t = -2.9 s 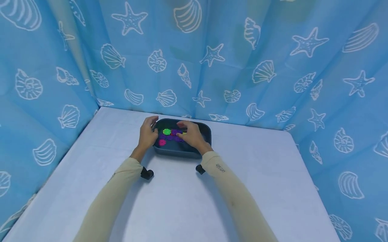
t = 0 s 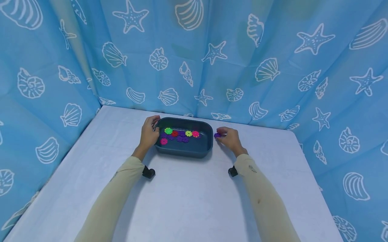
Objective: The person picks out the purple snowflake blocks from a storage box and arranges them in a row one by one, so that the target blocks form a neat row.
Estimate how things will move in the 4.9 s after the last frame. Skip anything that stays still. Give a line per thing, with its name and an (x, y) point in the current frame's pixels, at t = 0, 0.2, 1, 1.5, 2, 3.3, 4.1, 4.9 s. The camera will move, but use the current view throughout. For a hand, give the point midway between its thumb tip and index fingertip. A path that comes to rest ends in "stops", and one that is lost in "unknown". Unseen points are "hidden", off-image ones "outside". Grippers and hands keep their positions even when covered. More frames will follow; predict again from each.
purple snowflake block: (185, 140) (185, 140) (185, 140) (185, 140) (185, 140) (185, 138) (201, 122) (224, 136)
right hand: (219, 133) (219, 134) (219, 132) (206, 118) (187, 132) (186, 137) (201, 122) (224, 135)

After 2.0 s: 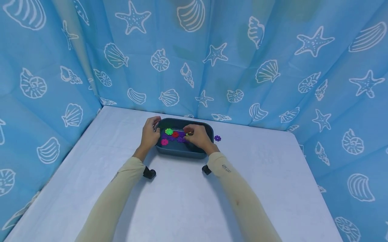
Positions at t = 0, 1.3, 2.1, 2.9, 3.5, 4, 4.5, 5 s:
purple snowflake block: (184, 141) (185, 139) (202, 123) (225, 137) stops
right hand: (187, 133) (187, 138) (202, 122) (224, 136) (224, 137) (224, 137) (215, 121) (187, 129)

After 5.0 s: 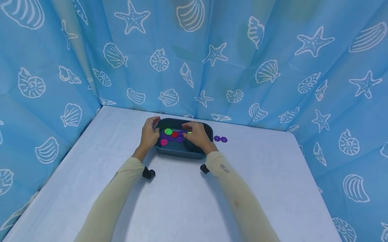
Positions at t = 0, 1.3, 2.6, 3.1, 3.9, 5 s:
purple snowflake block: (180, 140) (180, 138) (181, 138) (182, 138) (183, 135) (231, 139)
right hand: (186, 130) (182, 137) (183, 137) (183, 137) (183, 134) (231, 137)

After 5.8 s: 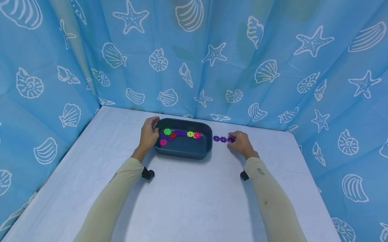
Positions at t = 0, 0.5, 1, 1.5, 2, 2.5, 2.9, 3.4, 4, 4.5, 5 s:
purple snowflake block: (183, 133) (183, 133) (183, 133) (182, 133) (183, 134) (183, 135) (184, 135) (190, 126) (224, 125) (237, 138) (238, 140)
right hand: (230, 138) (229, 132) (202, 122) (183, 131) (184, 135) (185, 135) (184, 134) (191, 125) (223, 124) (236, 137) (237, 138)

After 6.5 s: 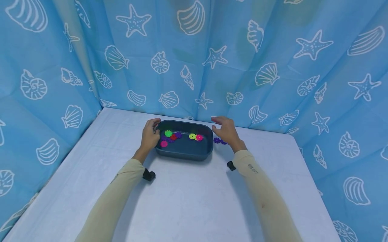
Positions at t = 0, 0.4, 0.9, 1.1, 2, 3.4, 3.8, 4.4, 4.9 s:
purple snowflake block: (178, 135) (178, 135) (178, 136) (178, 136) (179, 136) (245, 139) (247, 142) stops
right hand: (214, 122) (189, 128) (181, 136) (181, 137) (181, 135) (243, 138) (246, 142) (245, 143) (242, 138)

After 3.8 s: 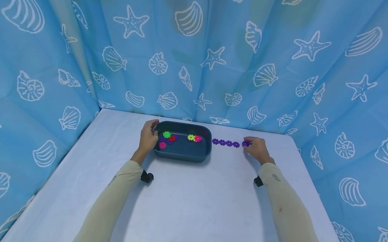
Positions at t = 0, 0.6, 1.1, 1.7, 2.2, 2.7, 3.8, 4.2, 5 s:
right hand: (245, 143) (243, 144) (240, 139) (204, 126) (192, 135) stops

